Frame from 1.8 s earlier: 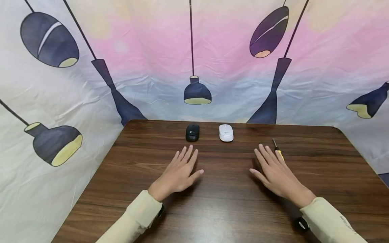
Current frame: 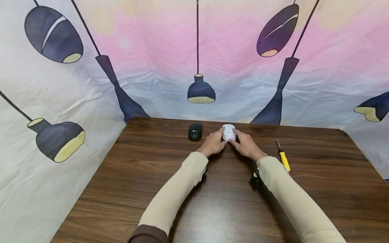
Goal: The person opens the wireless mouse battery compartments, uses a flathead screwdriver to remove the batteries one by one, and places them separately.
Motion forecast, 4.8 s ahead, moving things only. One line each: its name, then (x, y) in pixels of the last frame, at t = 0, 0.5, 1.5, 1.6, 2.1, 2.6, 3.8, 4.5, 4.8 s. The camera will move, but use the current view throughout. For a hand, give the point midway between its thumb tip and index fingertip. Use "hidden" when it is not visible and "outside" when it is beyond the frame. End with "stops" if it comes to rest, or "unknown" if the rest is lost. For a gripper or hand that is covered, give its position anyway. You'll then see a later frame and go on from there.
white wireless mouse: (229, 132) (228, 134) (228, 141) (228, 141) (228, 145) (228, 149) (226, 153) (226, 151) (226, 150)
left hand: (221, 133) (222, 137) (221, 145) (221, 146) (221, 149) (221, 153) (219, 156) (220, 152) (220, 150)
right hand: (227, 134) (227, 136) (227, 143) (226, 144) (227, 148) (226, 151) (225, 155) (224, 152) (224, 150)

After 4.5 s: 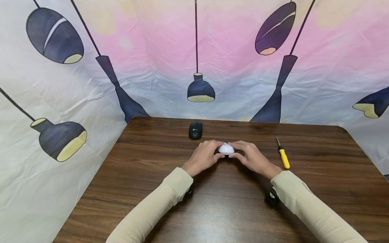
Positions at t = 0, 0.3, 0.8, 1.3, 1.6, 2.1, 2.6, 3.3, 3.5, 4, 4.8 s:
left hand: (220, 150) (220, 148) (221, 143) (220, 143) (219, 142) (219, 142) (219, 142) (218, 142) (218, 142) (217, 144) (216, 149)
right hand: (224, 150) (224, 148) (223, 144) (222, 142) (222, 142) (223, 142) (221, 145) stops

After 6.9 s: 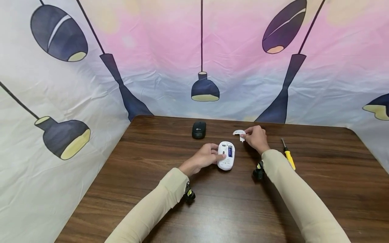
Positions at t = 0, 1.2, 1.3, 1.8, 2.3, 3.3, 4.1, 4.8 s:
yellow-handled screwdriver: (288, 154) (288, 154) (288, 154) (288, 154) (288, 154) (293, 158) (292, 156) (282, 148)
right hand: (238, 134) (246, 128) (249, 128) (264, 131) (275, 139) (283, 164) (287, 162) (281, 148)

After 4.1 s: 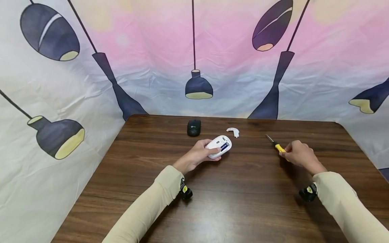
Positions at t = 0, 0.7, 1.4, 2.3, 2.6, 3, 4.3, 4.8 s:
yellow-handled screwdriver: (279, 147) (268, 140) (256, 134) (245, 132) (244, 132) (241, 135) (239, 136) (245, 136)
right hand: (279, 156) (273, 143) (260, 134) (246, 133) (245, 133) (242, 137) (240, 142) (250, 138)

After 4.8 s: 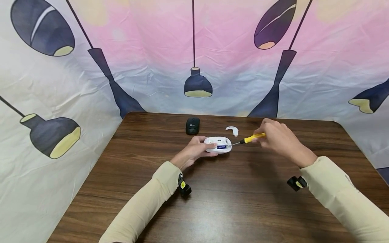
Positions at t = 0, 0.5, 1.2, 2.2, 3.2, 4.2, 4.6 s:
yellow-handled screwdriver: (247, 140) (250, 143) (246, 149) (251, 142) (250, 143) (252, 152) (252, 153)
right hand: (250, 139) (253, 142) (250, 148) (254, 142) (256, 144) (257, 152) (256, 154)

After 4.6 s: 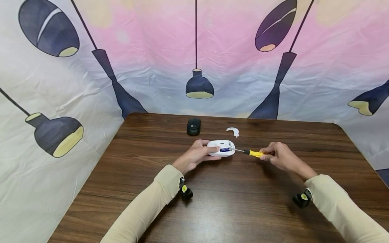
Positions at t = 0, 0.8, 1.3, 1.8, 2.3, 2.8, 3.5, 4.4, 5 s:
yellow-handled screwdriver: (252, 153) (252, 155) (252, 156) (258, 149) (272, 141) (282, 146) stops
right hand: (256, 155) (256, 157) (254, 159) (261, 154) (273, 150) (280, 156) (280, 160) (272, 155) (245, 151)

